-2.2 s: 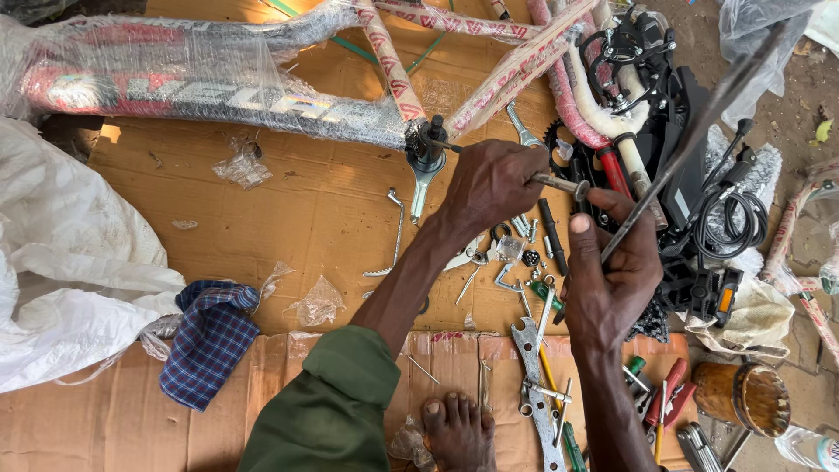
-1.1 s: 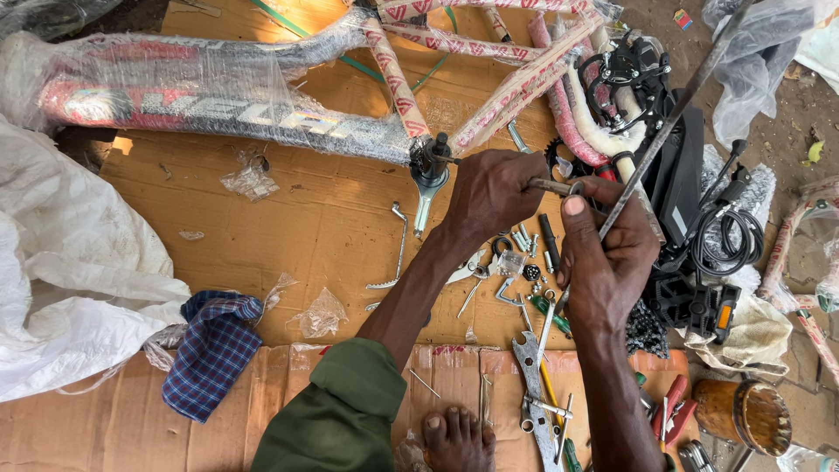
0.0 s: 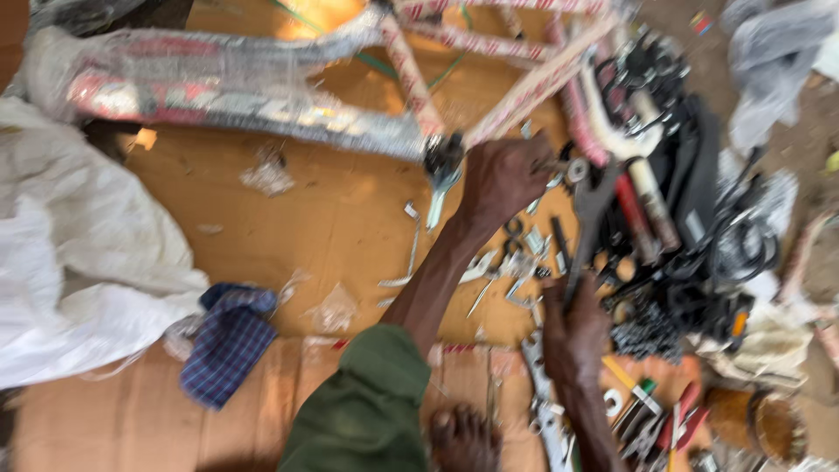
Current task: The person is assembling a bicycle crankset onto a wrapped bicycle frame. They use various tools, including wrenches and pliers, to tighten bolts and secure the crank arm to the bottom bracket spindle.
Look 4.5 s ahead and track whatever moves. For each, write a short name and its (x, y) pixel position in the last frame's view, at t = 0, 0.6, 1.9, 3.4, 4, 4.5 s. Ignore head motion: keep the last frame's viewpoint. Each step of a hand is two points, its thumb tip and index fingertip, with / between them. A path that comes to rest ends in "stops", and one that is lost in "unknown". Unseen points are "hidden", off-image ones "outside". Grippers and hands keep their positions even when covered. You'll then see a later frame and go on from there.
long metal punch with round head: (522, 163) (530, 181) (506, 155) (318, 219) (343, 211) (348, 208)
dark double open-ended wrench: (581, 249) (727, 328) (590, 259) (472, 326) stops
short silver bottom-bracket spanner: (439, 197) (439, 197) (439, 197) (439, 197) (368, 189) (369, 190)
left hand: (553, 162)/(537, 167) (546, 172)/(538, 184) (523, 156)/(522, 161) (342, 184)/(332, 185) (367, 199)/(371, 214) (368, 200)/(373, 217)
right hand: (550, 283)/(553, 293) (642, 278)/(637, 290) (548, 274)/(556, 289) (458, 348)/(483, 348) (376, 160)/(380, 127) (374, 146)/(374, 134)

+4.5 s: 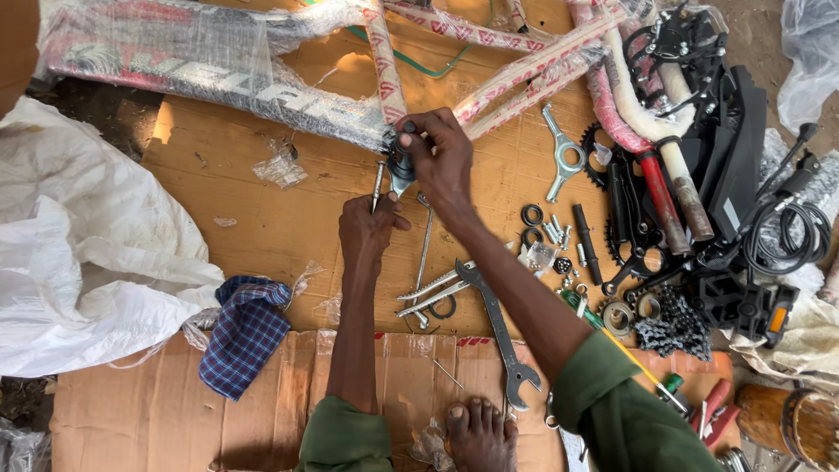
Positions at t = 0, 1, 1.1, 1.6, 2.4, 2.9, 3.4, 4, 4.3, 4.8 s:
long metal punch with round head: (374, 203) (494, 146) (493, 140) (488, 138) (491, 133) (480, 139) (457, 170) (468, 220) (496, 248) (496, 248)
dark double open-ended wrench: (498, 328) (493, 325) (489, 326) (489, 324) (628, 274) (818, 401) (599, 216) (511, 297) (493, 293) (493, 293)
left hand: (394, 195)/(398, 212) (531, 129)/(522, 138) (530, 122)/(517, 140) (525, 118)/(516, 131) (518, 114)/(508, 123) (512, 127)/(510, 131) (486, 153)/(481, 164) (480, 205)/(464, 211) (406, 185)/(390, 190) (389, 202)/(394, 218)
right hand: (401, 140)/(401, 128) (477, 338)/(499, 311) (475, 341)/(498, 317) (475, 344)/(499, 319) (589, 247)/(597, 237) (600, 257)/(612, 252) (547, 261)/(560, 279) (505, 319)/(519, 306) (591, 288)/(589, 276) (603, 281)/(610, 273)

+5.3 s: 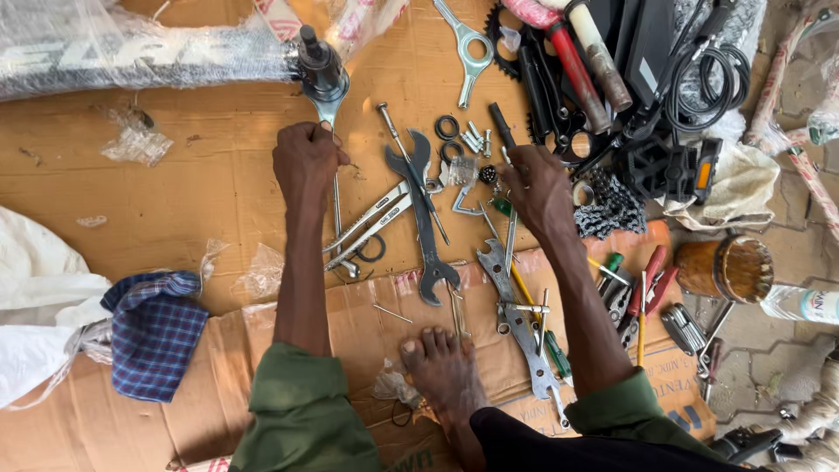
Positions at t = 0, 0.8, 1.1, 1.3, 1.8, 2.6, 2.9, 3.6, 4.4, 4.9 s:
silver groove-joint pliers: (376, 218) (376, 218) (376, 218) (376, 218) (376, 218) (376, 218) (376, 218) (376, 218) (362, 230) (365, 184)
short silver bottom-bracket spanner: (326, 113) (334, 118) (330, 95) (332, 100) (332, 94) (329, 94) (325, 90) (322, 95) (312, 104) (311, 89)
small metal lock ring: hidden hidden hidden hidden (314, 8) (314, 25) (310, 28) (315, 33) stops
left hand: (328, 129)/(340, 152) (307, 118)/(316, 149) (327, 120)/(327, 127) (329, 121)/(329, 124) (329, 119)/(335, 127) (330, 115)/(338, 124) (329, 112)/(335, 123) (326, 120)/(334, 128) (308, 113)/(328, 131) (227, 116)/(279, 124)
right hand: (499, 171)/(509, 161) (420, 243)/(404, 233) (382, 268)/(385, 261) (400, 189)/(403, 189) (318, 36)/outside (307, 55)/outside (298, 18)/outside outside (356, 249)/(329, 242) (378, 217)/(368, 212)

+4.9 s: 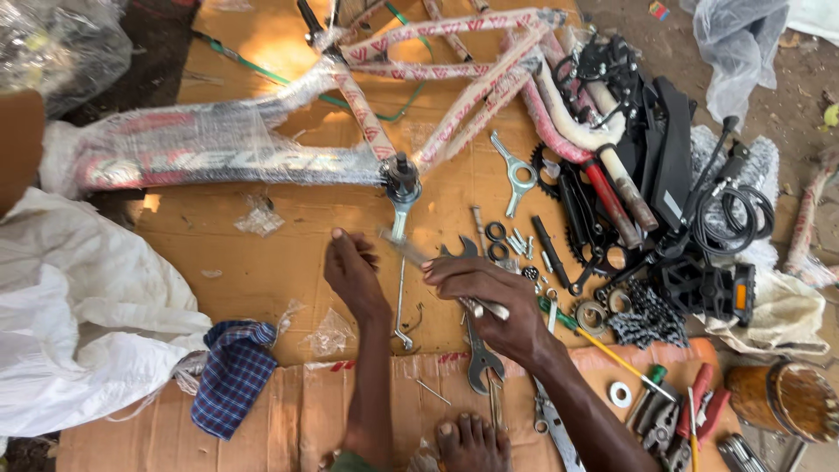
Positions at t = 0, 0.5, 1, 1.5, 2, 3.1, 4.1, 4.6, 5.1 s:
silver groove-joint pliers: (439, 270) (422, 242) (422, 242) (456, 232) (435, 216) (382, 212) (417, 294) (409, 279) (409, 279)
flat steel multi-spanner with holes: (556, 426) (556, 426) (556, 426) (556, 426) (556, 426) (556, 426) (556, 426) (556, 426) (585, 350)
plastic-wrapped bicycle frame: (304, 165) (304, 165) (304, 165) (304, 165) (315, 170) (306, 168) (319, 175) (328, 173) (344, 163)
left hand: (339, 229)/(369, 237) (417, 225)/(434, 242) (407, 231)/(419, 247) (367, 206)/(325, 157) (337, 198)/(311, 158) (330, 198)/(312, 163) (336, 203)/(309, 150) (330, 204)/(313, 156) (332, 166)/(328, 154)
right hand: (444, 297)/(438, 291) (462, 276)/(450, 261) (462, 281)/(454, 270) (464, 260)/(446, 250) (453, 240)/(429, 232) (360, 240)/(352, 253) (399, 320)/(395, 311) (486, 329)/(485, 318) (543, 375)/(561, 362)

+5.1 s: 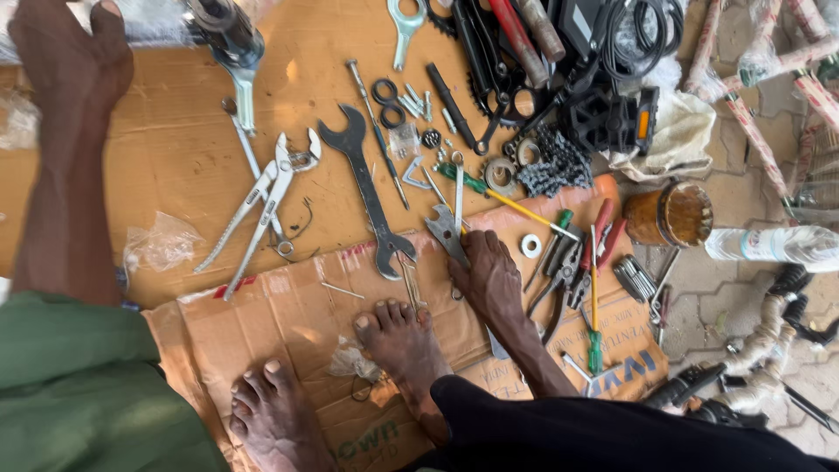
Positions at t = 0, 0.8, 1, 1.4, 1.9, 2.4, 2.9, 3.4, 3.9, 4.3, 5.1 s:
dark double open-ended wrench: (367, 193) (367, 193) (367, 193) (367, 193) (360, 201) (358, 200) (357, 197) (358, 198) (362, 198) (413, 141) outside
flat steel multi-spanner with holes: (469, 269) (329, 49) outside outside outside outside outside outside outside outside outside
plastic-wrapped bicycle frame: (105, 20) outside stops
left hand: (98, 27)/(78, 5) (355, 51)/(374, 77) outside outside outside outside outside outside outside outside outside
right hand: (450, 264)/(468, 247) (415, 71)/(417, 42) (375, 179)/(387, 154) (358, 234)/(378, 195) (361, 234)/(376, 192) (359, 236)/(375, 193) (358, 233)/(373, 193) (363, 230)/(375, 192) (372, 232)/(379, 199) (413, 174)/(414, 152) outside

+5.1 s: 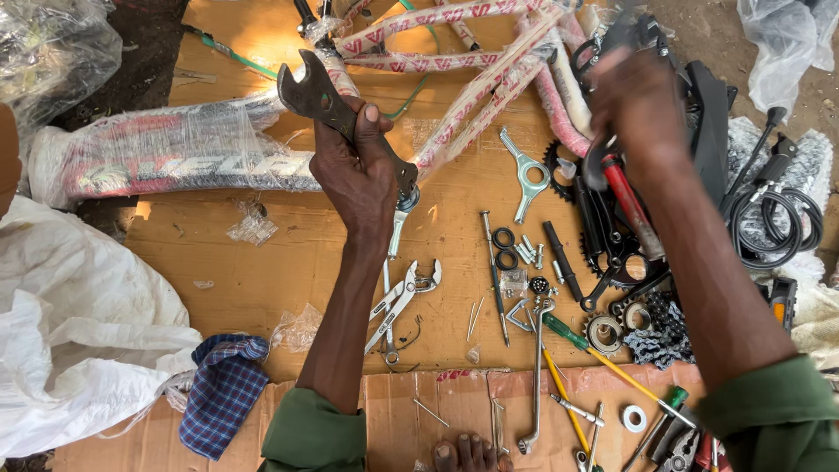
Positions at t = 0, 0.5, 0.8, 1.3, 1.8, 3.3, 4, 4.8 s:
dark double open-ended wrench: (610, 85) (512, 189) (516, 242) (494, 288) (481, 266) (488, 219) (478, 220) (458, 245)
flat steel multi-spanner with holes: (347, 121) (335, 129) (331, 145) (325, 140) (347, 124) (317, 144) (316, 148) (336, 148)
left hand: (369, 106)/(367, 109) (357, 123)/(363, 125) (321, 108)/(343, 128) (313, 94)/(348, 125) (347, 78)/(376, 110) (304, 101)/(347, 131) (312, 108)/(348, 140) (339, 111)/(372, 148)
right hand: (602, 79)/(601, 85) (497, 211)/(505, 220) (508, 267)/(498, 240) (488, 318)/(489, 275) (479, 302)/(479, 263) (502, 250)/(494, 223) (479, 264)/(482, 253) (449, 279)/(449, 273)

